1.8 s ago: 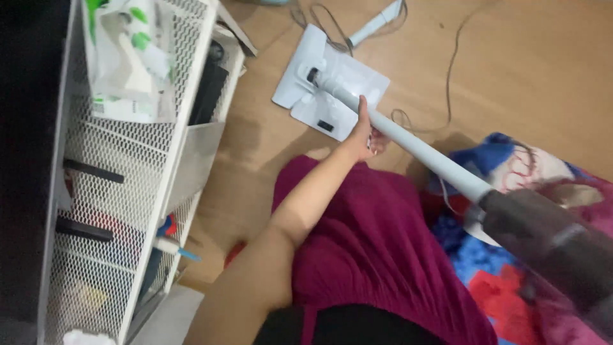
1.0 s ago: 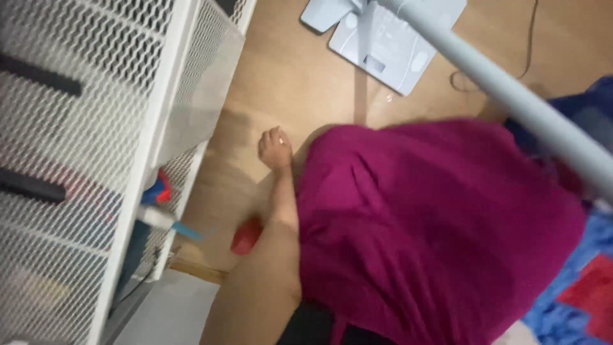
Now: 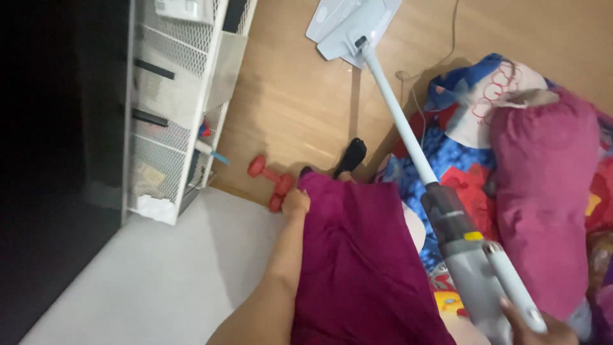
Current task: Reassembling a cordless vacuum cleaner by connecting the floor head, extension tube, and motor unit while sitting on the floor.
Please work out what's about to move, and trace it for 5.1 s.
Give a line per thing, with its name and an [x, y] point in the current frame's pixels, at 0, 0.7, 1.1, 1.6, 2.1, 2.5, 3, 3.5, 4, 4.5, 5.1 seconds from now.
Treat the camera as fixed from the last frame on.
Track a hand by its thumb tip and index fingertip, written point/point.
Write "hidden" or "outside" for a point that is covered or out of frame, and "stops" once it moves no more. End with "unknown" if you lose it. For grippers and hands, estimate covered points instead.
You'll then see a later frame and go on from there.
light blue stick vacuum cleaner: hidden [426, 271] [438, 294] [417, 245] [363, 175] [337, 155] [331, 145] [326, 142] [334, 147] [306, 166] [302, 170]
left hand: [305, 190]/[298, 196] [282, 261]/[274, 260] [282, 267]/[275, 269] [294, 248]/[288, 252] [307, 251]/[307, 261] [317, 253]/[323, 264] [331, 258]/[336, 267] [339, 245]/[345, 254] [339, 260]/[344, 268] stops

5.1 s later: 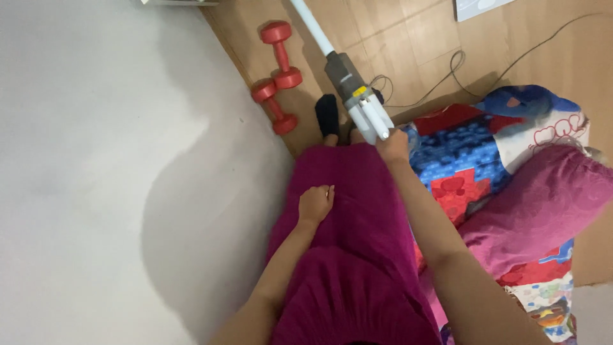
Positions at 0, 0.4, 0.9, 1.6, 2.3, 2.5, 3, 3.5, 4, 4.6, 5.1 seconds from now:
light blue stick vacuum cleaner: [344, 74] [353, 97] [330, 81] [382, 109] [355, 93] [352, 97] [392, 121] [341, 84] [333, 81] [398, 130] [439, 175]
left hand: [331, 186]/[327, 200] [331, 186]/[327, 200] [332, 184]/[326, 200] [327, 190]/[321, 204] [309, 196]/[303, 207] [311, 196]/[304, 208] [305, 194]/[301, 210] [315, 191]/[310, 206] [322, 182]/[315, 197] stops
right hand: [382, 134]/[385, 135] [393, 153]/[396, 153] [368, 142]/[370, 142] [420, 176]/[425, 176] [396, 159]/[401, 160] [394, 161]/[398, 160] [432, 189]/[439, 188] [385, 142]/[386, 142] [370, 136]/[373, 136] [438, 196]/[445, 197] [468, 267]/[470, 274]

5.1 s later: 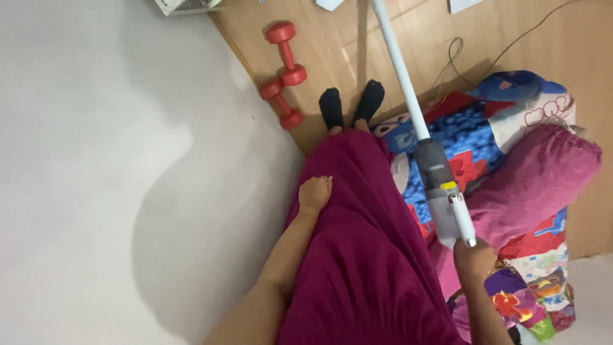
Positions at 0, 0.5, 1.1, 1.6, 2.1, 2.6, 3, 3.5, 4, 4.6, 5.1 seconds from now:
light blue stick vacuum cleaner: [434, 164] [413, 116] [365, 52] [383, 77] [403, 87] [393, 29] [397, 65] [367, 50] [369, 51] [381, 83] [430, 153]
left hand: [331, 177]/[324, 187] [331, 181]/[324, 192] [345, 176]/[337, 189] [347, 175]/[339, 186] [346, 173]/[337, 185] [345, 173]/[337, 184] [348, 173]/[338, 183] [345, 175]/[336, 186] [346, 175]/[338, 186] [345, 176]/[335, 187] [338, 180]/[328, 187]
right hand: [462, 242]/[464, 248] [420, 188]/[426, 192] [378, 114]/[380, 117] [395, 140]/[399, 143] [403, 151]/[405, 156] [386, 100]/[388, 104] [404, 128]/[405, 133] [378, 113]/[379, 115] [380, 112]/[380, 115] [396, 145]/[398, 148] [441, 219]/[448, 220]

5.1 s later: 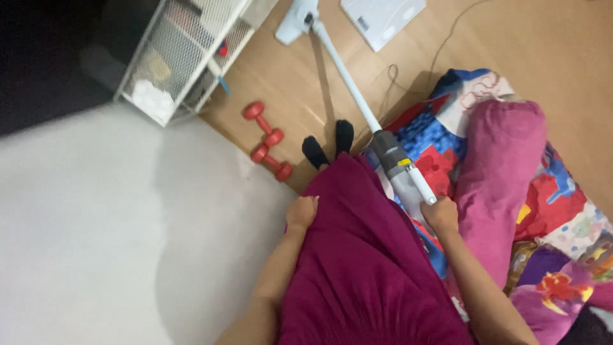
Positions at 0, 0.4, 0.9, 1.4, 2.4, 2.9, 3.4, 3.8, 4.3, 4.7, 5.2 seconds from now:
light blue stick vacuum cleaner: [389, 151] [405, 158] [553, 148] outside outside outside outside outside outside outside outside
left hand: [318, 197]/[313, 207] [297, 196]/[289, 203] [295, 172]/[286, 176] [352, 106]/[335, 121] outside outside outside outside outside outside outside
right hand: [422, 203]/[431, 203] [441, 212]/[446, 216] [570, 209]/[563, 233] outside outside outside outside outside outside outside outside

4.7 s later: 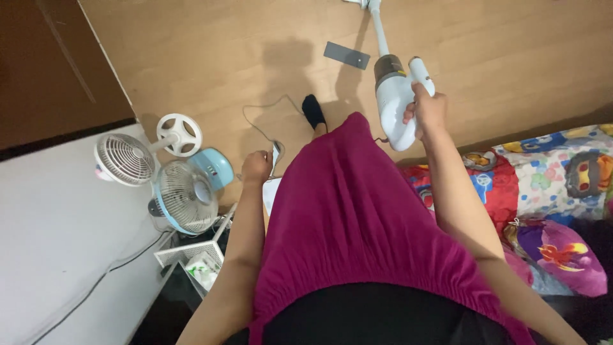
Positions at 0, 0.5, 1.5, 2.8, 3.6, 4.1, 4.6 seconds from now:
light blue stick vacuum cleaner: [388, 69] [373, 13] outside outside outside outside outside
left hand: [269, 151]/[267, 155] [254, 131]/[252, 147] [274, 108]/[276, 121] [286, 114]/[291, 129] [281, 119]/[289, 134] [246, 127]/[255, 138] [222, 137]/[236, 148]
right hand: [415, 84]/[414, 97] [384, 25]/[391, 37] outside outside outside unknown

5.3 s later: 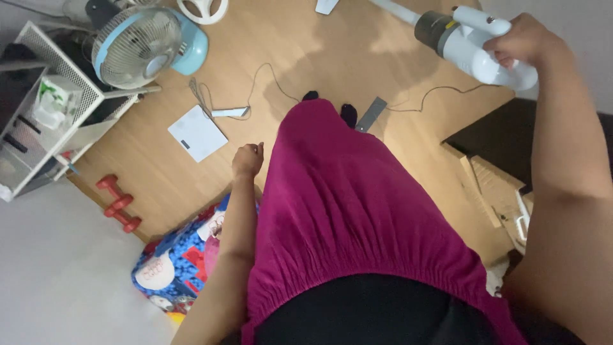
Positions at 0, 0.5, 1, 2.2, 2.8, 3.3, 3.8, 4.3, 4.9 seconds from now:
light blue stick vacuum cleaner: [434, 31] [388, 13] [344, 7] outside [334, 38] [291, 9] [309, 27] [406, 132] [409, 90]
left hand: [261, 143]/[259, 156] [266, 169]/[269, 171] [260, 163]/[262, 173] [249, 175]/[253, 186] [234, 162]/[236, 168] [221, 151]/[224, 158] [207, 157]/[211, 170] [213, 123]/[212, 140] [243, 105]/[240, 112]
right hand: [490, 53]/[503, 61] [441, 26]/[444, 33] [384, 18]/[390, 19] [298, 14]/[303, 2] [370, 65]/[377, 68] [318, 36]/[328, 33] [345, 58]/[349, 60] [428, 179]/[431, 181] [426, 135]/[421, 145]

